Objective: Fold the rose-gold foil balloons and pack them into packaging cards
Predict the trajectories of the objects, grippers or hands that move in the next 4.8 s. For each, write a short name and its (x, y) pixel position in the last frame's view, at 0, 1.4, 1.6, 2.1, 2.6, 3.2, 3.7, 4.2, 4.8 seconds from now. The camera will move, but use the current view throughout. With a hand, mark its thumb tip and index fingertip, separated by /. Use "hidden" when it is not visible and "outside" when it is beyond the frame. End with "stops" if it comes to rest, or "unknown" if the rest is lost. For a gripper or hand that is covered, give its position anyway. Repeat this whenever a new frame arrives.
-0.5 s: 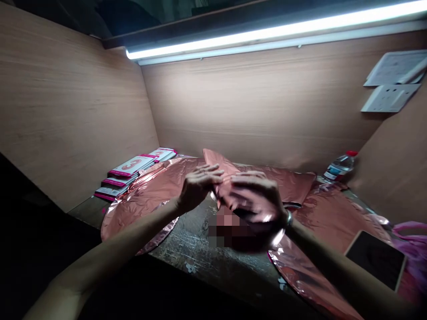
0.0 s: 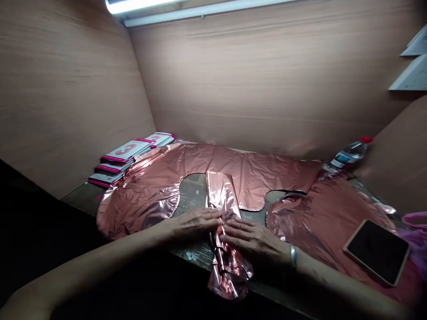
rose-gold foil balloon: (225, 233) (221, 206) (220, 203) (223, 205) (221, 202) (219, 204) (222, 211) (217, 211) (211, 211)
left hand: (213, 227)/(224, 225) (210, 228)/(212, 217) (228, 233)/(233, 214) (235, 236)/(233, 206) (230, 218)/(229, 206) (225, 209)/(223, 208) (219, 215)/(222, 186) (216, 191)/(218, 185) (207, 182)/(217, 185)
right hand: (237, 246)/(221, 237) (221, 213)/(230, 219) (220, 214)/(228, 219) (230, 196)/(225, 186) (235, 251)/(223, 210) (233, 237)/(218, 220) (226, 216)/(222, 197) (220, 218)/(220, 206) (218, 219)/(217, 215)

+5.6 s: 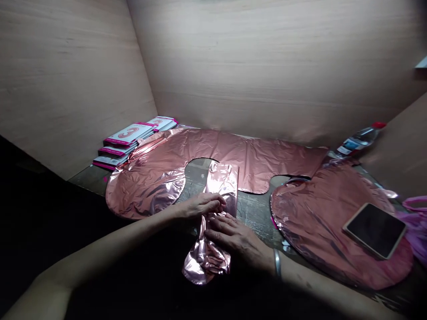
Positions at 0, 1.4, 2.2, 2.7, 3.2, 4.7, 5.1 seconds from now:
rose-gold foil balloon: (215, 220) (225, 195) (224, 190) (226, 187) (223, 185) (225, 187) (221, 186)
left hand: (224, 204)/(228, 209) (222, 220)/(224, 197) (210, 219)/(230, 201) (213, 205)/(230, 198) (217, 165)/(220, 182) (236, 204)/(234, 183) (237, 207)/(227, 184)
right hand: (216, 245)/(203, 233) (228, 205)/(232, 204) (231, 226)/(224, 207) (238, 216)/(224, 198) (233, 183)/(232, 191) (239, 176)/(242, 169) (224, 186)/(226, 174)

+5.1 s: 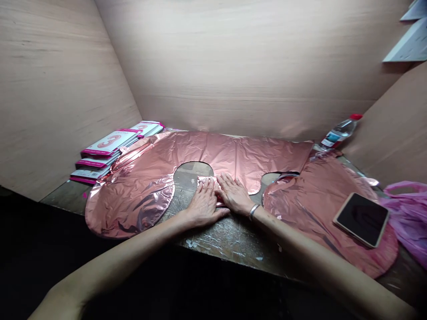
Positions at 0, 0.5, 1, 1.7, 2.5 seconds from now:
rose-gold foil balloon: (212, 190) (212, 192) (208, 192) (214, 185) (226, 184)
left hand: (229, 211)/(219, 188) (212, 203)/(211, 193) (207, 218)/(209, 213) (206, 181)/(211, 179) (225, 181)/(223, 176)
right hand: (215, 190)/(217, 177) (214, 192)/(217, 178) (211, 191)/(213, 177) (222, 172)/(220, 178) (231, 175)/(228, 173)

